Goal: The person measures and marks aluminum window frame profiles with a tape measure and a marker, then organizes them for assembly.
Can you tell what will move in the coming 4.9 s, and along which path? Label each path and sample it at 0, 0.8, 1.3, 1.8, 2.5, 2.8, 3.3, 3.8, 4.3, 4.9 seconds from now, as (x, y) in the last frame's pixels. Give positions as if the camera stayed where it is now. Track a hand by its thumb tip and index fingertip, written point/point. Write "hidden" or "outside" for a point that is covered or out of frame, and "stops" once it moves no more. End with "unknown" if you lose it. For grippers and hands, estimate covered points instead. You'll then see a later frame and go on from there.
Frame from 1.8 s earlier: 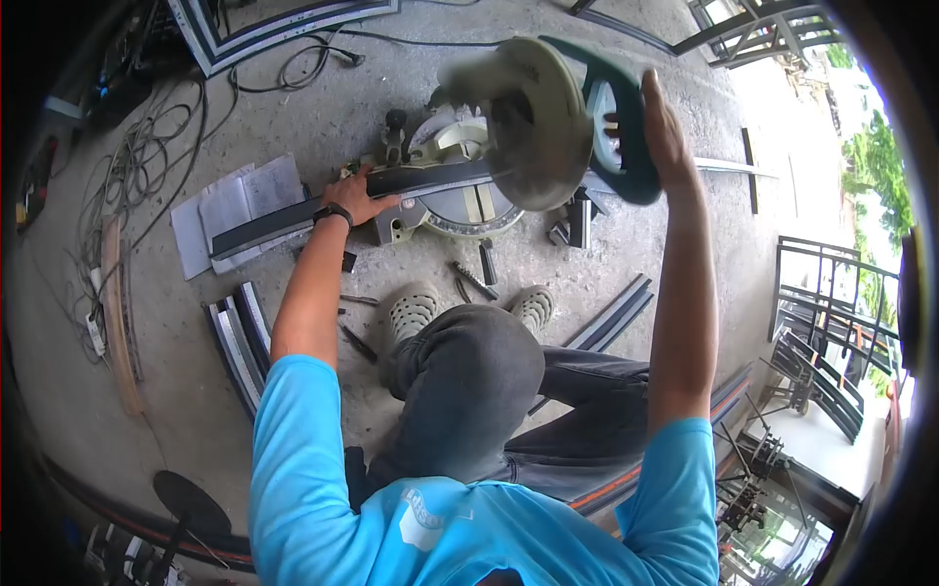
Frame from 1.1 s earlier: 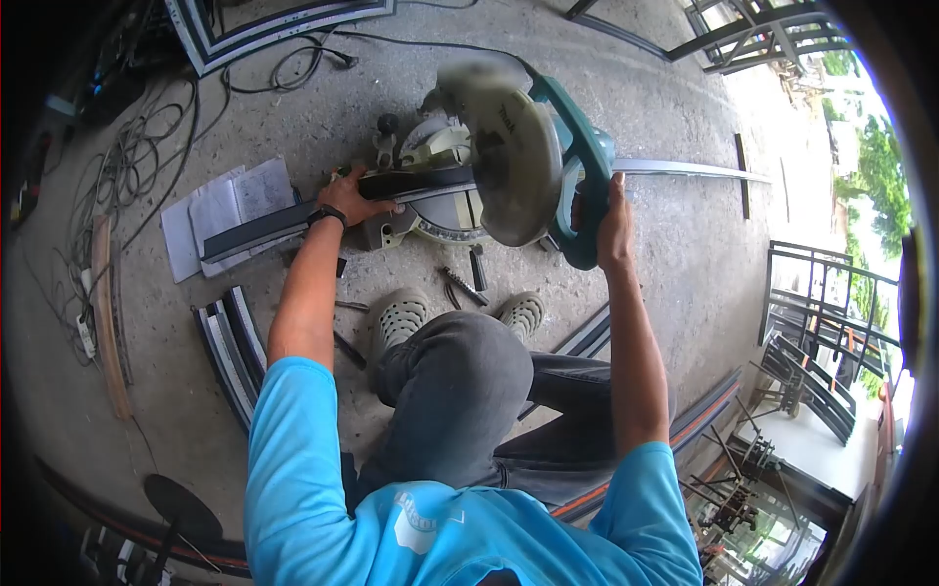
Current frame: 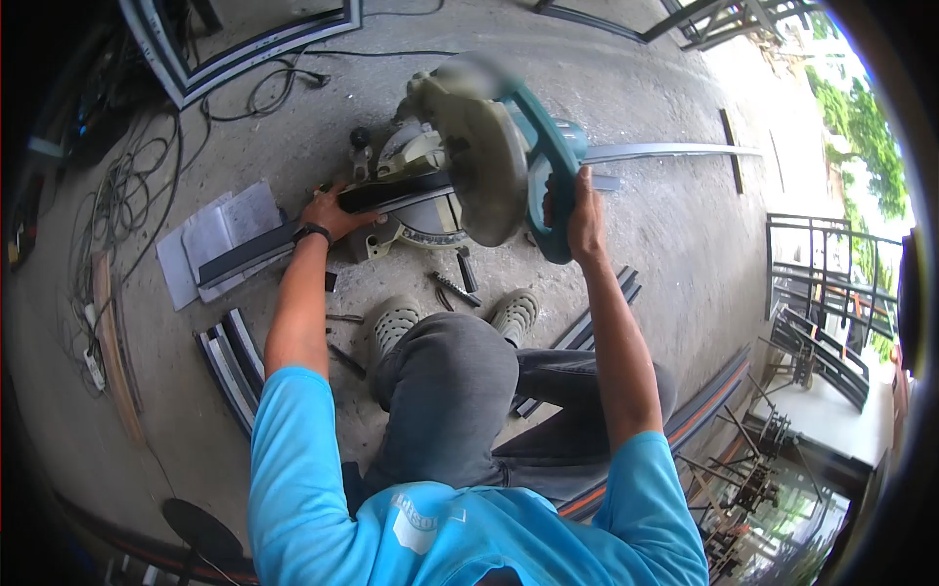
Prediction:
miter saw head with teal handle: (506, 158) (490, 154) (493, 157) (529, 121) (516, 121) stops
long aluminum stock profile: (605, 152) (605, 152) (605, 152) (605, 152) (605, 152) (550, 163) (521, 170) (453, 182) stops
short dark aluminum profile: (323, 220) (334, 212) (328, 208) (294, 242) (644, 340) (607, 335) stops
orange and black tape measure: hidden (456, 350) (456, 350) (456, 350) (456, 350) (456, 350) (436, 334) (413, 315) (387, 294) (394, 280)
short dark marking pen: (346, 360) (346, 360) (346, 360) (346, 360) (346, 360) (346, 360) (346, 360) (352, 369) (362, 295) (293, 290)
left hand: (376, 220)/(347, 181) (374, 216)/(356, 193) (370, 216)/(343, 185) (336, 261)/(310, 233) (400, 238)/(391, 215) (449, 207)/(441, 181) (374, 218)/(368, 215) (343, 367)/(347, 358) (370, 303)/(369, 300) (316, 302)/(304, 299)
right hand: (589, 166)/(547, 189) (574, 204)/(547, 214) (560, 218)/(541, 222) (602, 87)/(618, 87) (624, 365)/(627, 365) (557, 388)/(559, 394) (660, 307)/(647, 299) (442, 350)/(446, 333) (382, 322)/(388, 267) (402, 298)/(379, 267)

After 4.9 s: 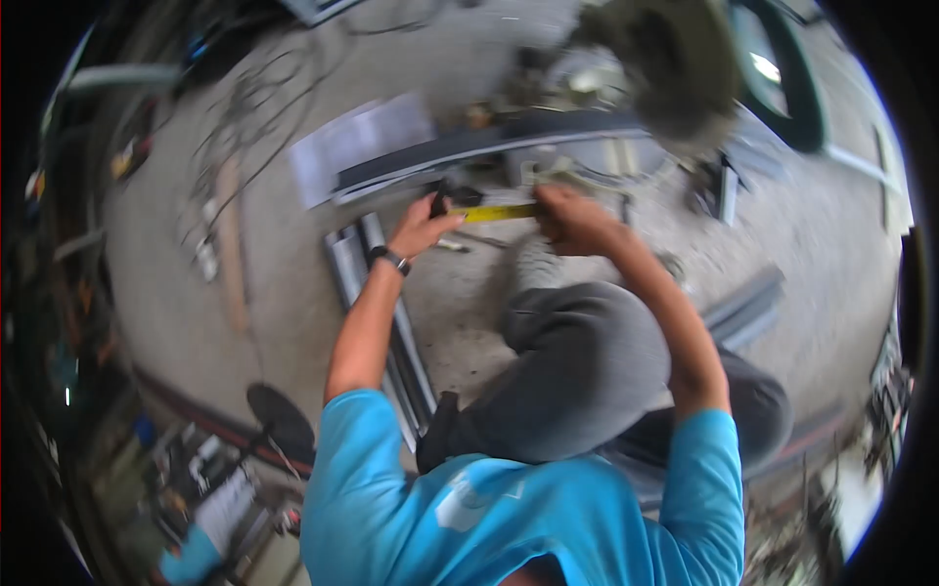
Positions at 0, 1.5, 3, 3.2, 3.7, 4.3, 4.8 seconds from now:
orange and black tape measure: (549, 212) (578, 149) (579, 152) (579, 152) (578, 151) (568, 227) hidden
short dark marking pen: (439, 202) (364, 142) (483, 118) (484, 119) (493, 123) (481, 287) (464, 284)
left hand: (462, 219)/(449, 214) (389, 135)/(395, 145) (511, 130)/(507, 131) (511, 131)/(506, 132) (509, 130)/(503, 128) (477, 269)/(477, 246) (505, 146)/(466, 118)
right hand: (555, 233)/(537, 195) (586, 163)/(557, 136) (587, 165)/(558, 136) (587, 166)/(558, 136) (586, 165)/(558, 135) (564, 239)/(564, 189) (603, 240)/(607, 213)

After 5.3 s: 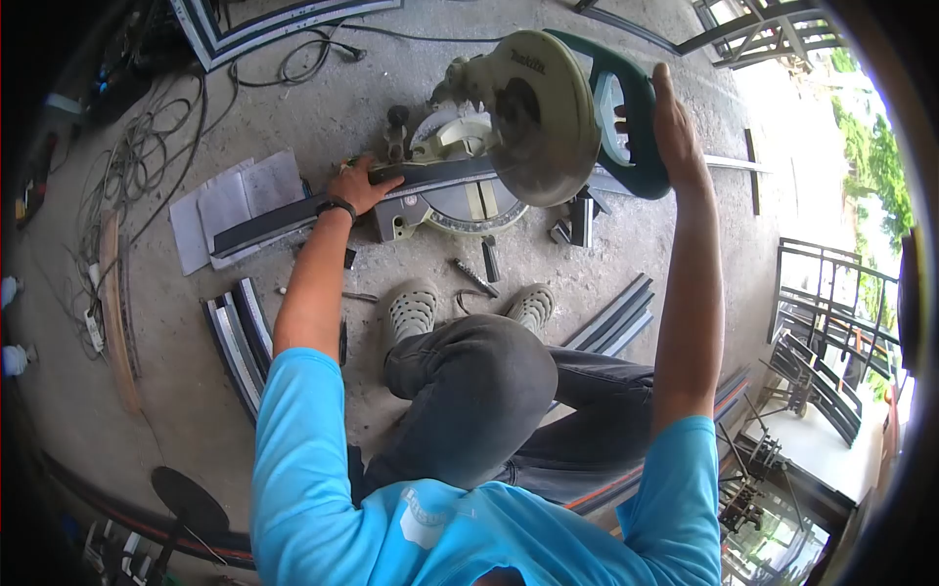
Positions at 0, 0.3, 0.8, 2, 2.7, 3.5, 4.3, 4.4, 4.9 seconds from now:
miter saw head with teal handle: (568, 117) (549, 147) hidden (529, 146) (528, 145) (562, 108) (580, 105) stops
long aluminum stock profile: (491, 168) (646, 159) stops
short dark aluminum profile with torn film: hidden (341, 201) (344, 194) (357, 185) (365, 188) (282, 303) (695, 382) (645, 385) (632, 357)
left hand: (402, 184)/(366, 154) (405, 193)/(373, 159) (407, 194)/(372, 160) (404, 192)/(379, 159) (407, 189)/(389, 170) (312, 309)/(277, 290) (577, 458)/(613, 427) (415, 263)/(403, 245) (462, 280)/(476, 266)
right hand: (657, 68)/(625, 90) (643, 153)/(596, 169) unknown

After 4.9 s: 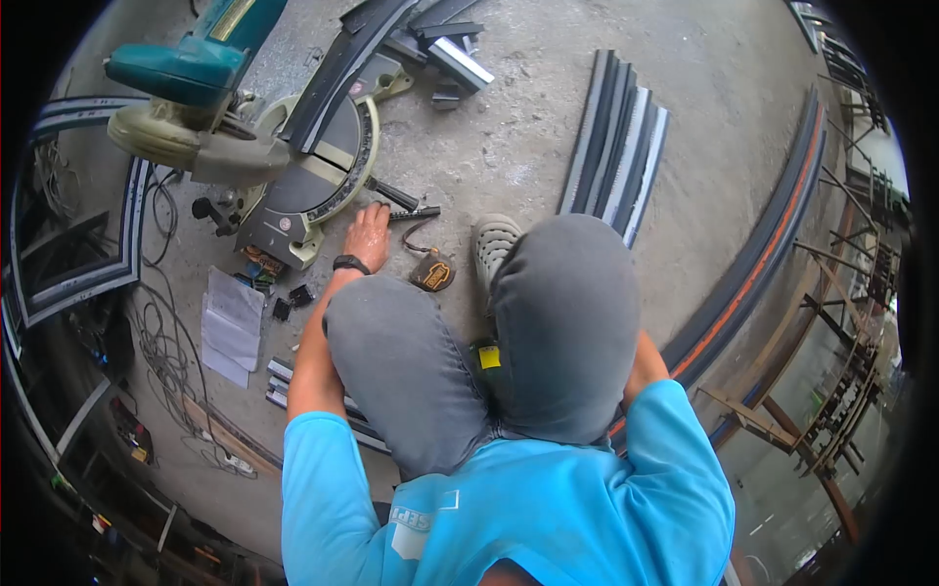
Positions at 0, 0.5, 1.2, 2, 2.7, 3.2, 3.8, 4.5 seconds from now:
short dark aluminum profile: (627, 168) (627, 168) (627, 168) (627, 168) (627, 168) (608, 177) (630, 163) (855, 380)
short dark aluminum profile with torn film: (647, 179) (647, 179) (647, 179) (641, 215) (633, 198) (625, 180) (649, 172) (880, 341)
short dark aluminum profile: (609, 149) (609, 149) (609, 149) (609, 149) (609, 149) (594, 175) (611, 147) (751, 339)
short dark aluminum profile: (588, 139) (588, 139) (588, 139) (588, 139) (588, 139) (584, 157) (600, 130) (676, 535)
black permanent marker: (411, 214) (466, 223) (468, 197) (469, 203) (470, 209) (554, 204) (567, 156) (586, 440)
left hand: (387, 233)/(388, 209) (411, 258)/(406, 239) (351, 338)/(347, 345) (482, 225)/(477, 190) (473, 199)/(477, 194) (573, 207)/(568, 203) (592, 181)/(579, 156) (704, 546)/(725, 510)
right hand: (611, 248)/(609, 258) (449, 247)/(430, 217) (599, 212)/(650, 212) (591, 215)/(640, 214) (605, 210)/(624, 217) (596, 201)/(598, 197) (620, 190)/(608, 175) (800, 442)/(807, 357)

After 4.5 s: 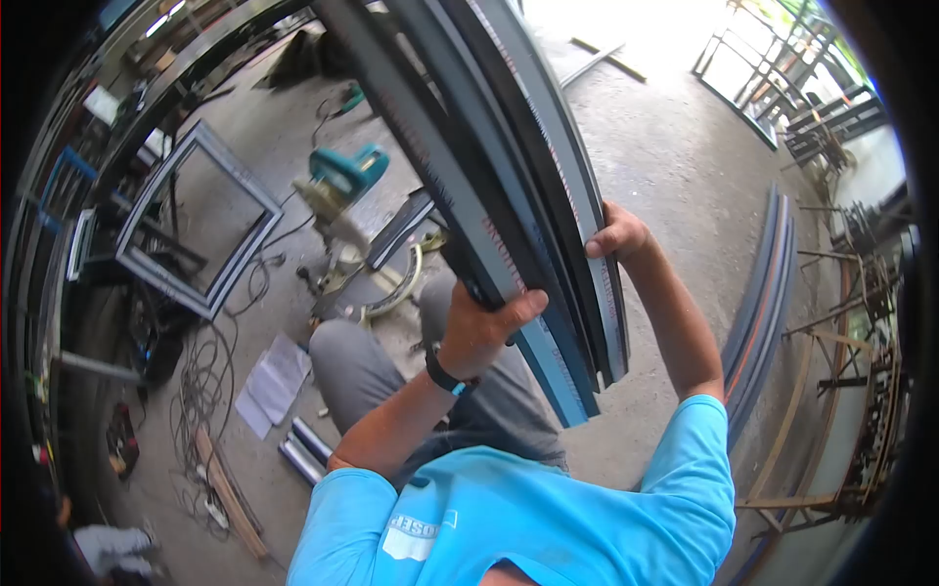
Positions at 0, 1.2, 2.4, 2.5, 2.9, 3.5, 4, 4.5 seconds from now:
short dark aluminum profile: (536, 183) (426, 378) (426, 378) (426, 378) (432, 348) (440, 363) (425, 350) (427, 368)
short dark aluminum profile with torn film: (575, 176) (416, 352) (416, 352) (416, 352) (418, 324) (423, 337) (401, 314) (411, 342)
short dark aluminum profile: (496, 205) (448, 400) stops
short dark aluminum profile: (455, 212) (456, 419) stops
black permanent marker: (467, 278) (424, 409) (593, 348) (554, 335) (496, 270) (510, 278) (506, 313) (508, 324)
left hand: (537, 298)/(527, 264) (398, 434)/(386, 414) (367, 442)/(353, 435) (342, 410)/(323, 402) (384, 360)/(353, 343) (403, 393)/(362, 353) (380, 374)/(340, 340) (385, 386)/(352, 362)
right hand: (590, 249)/(543, 209) (426, 418)/(379, 400) (559, 354)/(541, 350) (530, 334)/(512, 318) (458, 263)/(451, 249) (470, 273)/(466, 255) (458, 306)/(450, 312) (462, 321)/(458, 333)

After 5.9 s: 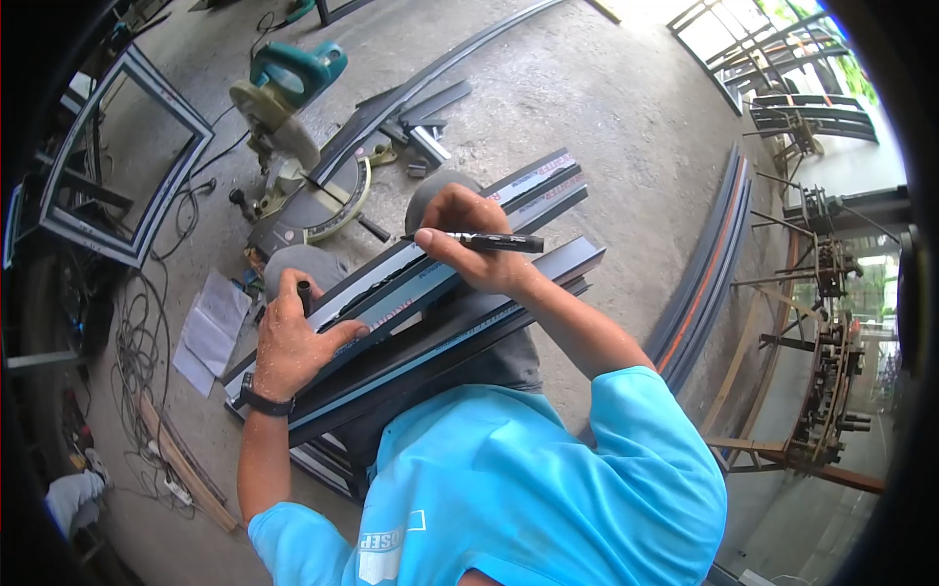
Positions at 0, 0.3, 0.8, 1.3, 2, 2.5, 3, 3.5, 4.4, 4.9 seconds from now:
short dark aluminum profile: (411, 300) (410, 297) (404, 295) (400, 291) (400, 283) (410, 288) stops
short dark aluminum profile: (433, 340) (433, 340) (433, 340) (433, 340) (433, 340) (433, 340) (433, 340) (433, 340) (444, 336) (443, 315)
black permanent marker: (477, 240) (481, 224) (455, 240) (466, 224) (480, 213) (493, 213) (447, 256) (444, 296) (570, 352) (526, 368)
left hand: (362, 328)/(313, 292) (365, 332)/(314, 297) (390, 355)/(325, 312) (386, 357)/(317, 310) (390, 354)/(328, 305) (389, 355)/(326, 306) (392, 326)/(347, 285) (423, 341)/(389, 295) (412, 365)/(418, 340) (408, 403)/(376, 366)
right hand: (419, 240)/(432, 230) (425, 224)/(437, 220) (402, 243)/(416, 230) (412, 225)/(425, 215) (425, 208)/(436, 203) (433, 212)/(440, 209) (419, 230)/(408, 250) (403, 289)/(364, 252) (532, 351)/(536, 334) (502, 355)/(490, 347)

